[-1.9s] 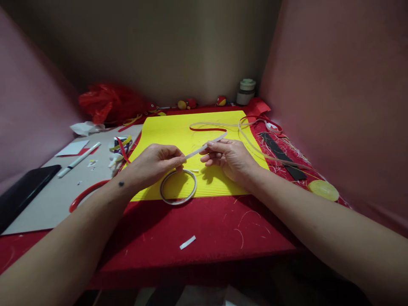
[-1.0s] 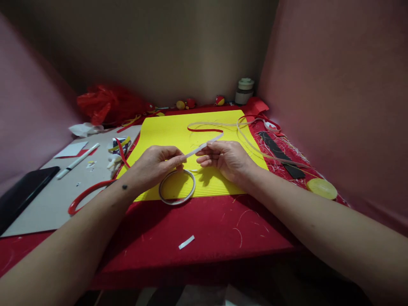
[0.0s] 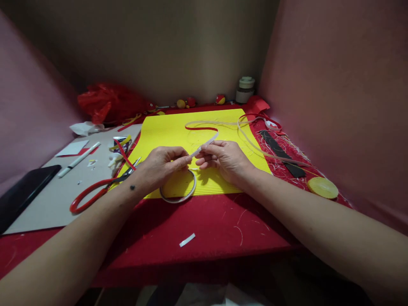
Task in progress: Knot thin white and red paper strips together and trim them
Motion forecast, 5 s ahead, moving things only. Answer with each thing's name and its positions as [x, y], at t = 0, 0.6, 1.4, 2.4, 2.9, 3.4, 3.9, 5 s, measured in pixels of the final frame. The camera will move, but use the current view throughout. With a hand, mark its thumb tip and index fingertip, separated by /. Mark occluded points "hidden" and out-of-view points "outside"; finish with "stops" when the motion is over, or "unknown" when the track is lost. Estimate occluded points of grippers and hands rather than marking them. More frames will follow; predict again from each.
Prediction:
long red and white paper strip: [212, 139] [210, 139] [220, 136] [231, 131] [240, 126] [241, 124] [266, 133] [259, 140]
thin white tape roll: [177, 185] [177, 185] [177, 185] [177, 185] [177, 185] [177, 185] [177, 185] [86, 156]
left hand: [193, 159]/[188, 168] [192, 159]/[188, 168] [188, 156]/[185, 164] [171, 149]/[170, 156] [172, 148]/[171, 153] [188, 157]/[189, 160] [175, 148]/[176, 150] [98, 149]/[103, 151]
right hand: [201, 147]/[202, 151] [199, 146]/[201, 151] [204, 141]/[206, 146] [215, 134]/[216, 138] [219, 131]/[220, 133] [204, 141]/[204, 141] [218, 133]/[217, 137] [209, 136]/[210, 146]

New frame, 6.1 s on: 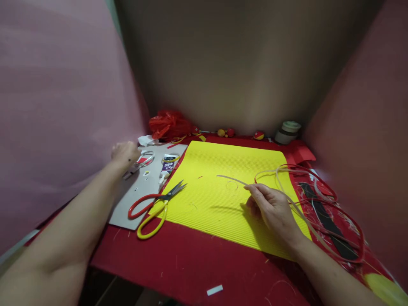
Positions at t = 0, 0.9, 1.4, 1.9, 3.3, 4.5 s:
long red and white paper strip: [309, 200] [339, 220] [326, 224] [326, 231] [315, 218] [305, 219]
red and yellow handled scissors: [159, 202] [159, 202] [165, 202] [167, 197] [197, 178] [197, 178]
left hand: [153, 148]/[151, 150] [241, 193]/[235, 201] [159, 209]/[152, 206] [160, 209]/[155, 207] [228, 196]/[225, 199] [229, 203]/[229, 205]
right hand: [249, 186]/[244, 193] [245, 196]/[237, 181] [241, 198]/[237, 196] [239, 201]/[235, 201] [232, 198]/[228, 195] [226, 201]/[232, 209]

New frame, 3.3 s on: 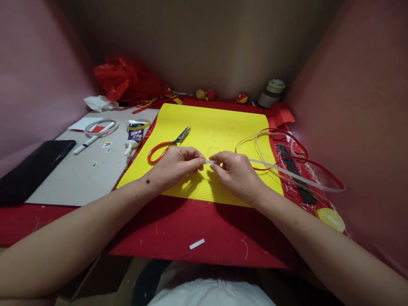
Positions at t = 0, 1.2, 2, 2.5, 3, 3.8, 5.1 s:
long red and white paper strip: [290, 173] [283, 175] [282, 176] [282, 181] stops
left hand: [207, 162]/[205, 166] [208, 169]/[208, 171] [206, 171]/[204, 172] [209, 169]/[208, 173] [209, 169]/[209, 173] [209, 169]/[208, 172] [206, 171]/[205, 174]
right hand: [212, 164]/[207, 162] [204, 167]/[212, 175] [206, 170]/[210, 177] [209, 168]/[213, 179] stops

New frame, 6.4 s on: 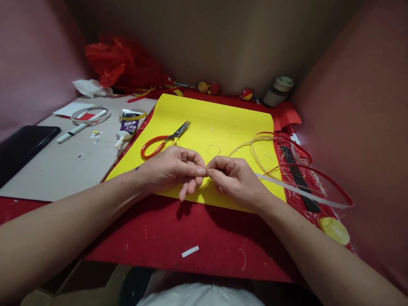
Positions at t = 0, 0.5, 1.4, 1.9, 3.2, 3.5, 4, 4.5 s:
long red and white paper strip: [290, 187] [289, 194] [282, 169] [277, 174] [296, 178] [293, 174] [289, 174] [289, 171]
left hand: [207, 173]/[204, 172] [210, 170]/[205, 169] [207, 165]/[201, 166] [200, 172]/[200, 177] [202, 171]/[203, 172] [200, 166]/[200, 168] stops
right hand: [208, 172]/[210, 182] [211, 170]/[213, 181] [205, 165]/[205, 171] [204, 174]/[203, 184] [208, 173]/[209, 180] [207, 169]/[207, 175] [206, 171]/[205, 181] [204, 167]/[203, 174]

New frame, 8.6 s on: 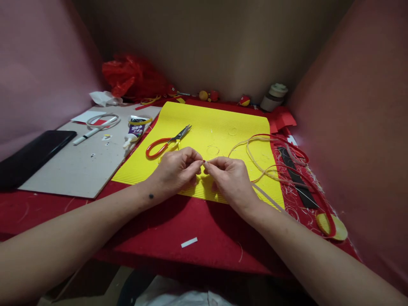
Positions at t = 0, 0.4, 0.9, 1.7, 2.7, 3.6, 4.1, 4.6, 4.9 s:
left hand: [202, 162]/[200, 167] [201, 164]/[201, 166] [202, 165]/[201, 169] [205, 168]/[206, 172] [205, 165]/[205, 167] [203, 161]/[200, 164] [201, 164]/[200, 166] stops
right hand: [205, 164]/[202, 171] [206, 167]/[201, 174] [206, 168]/[203, 177] [208, 167]/[206, 176] [208, 167]/[211, 176] [205, 161]/[202, 166] [207, 165]/[205, 173] [205, 166]/[206, 171] [207, 168]/[208, 170]

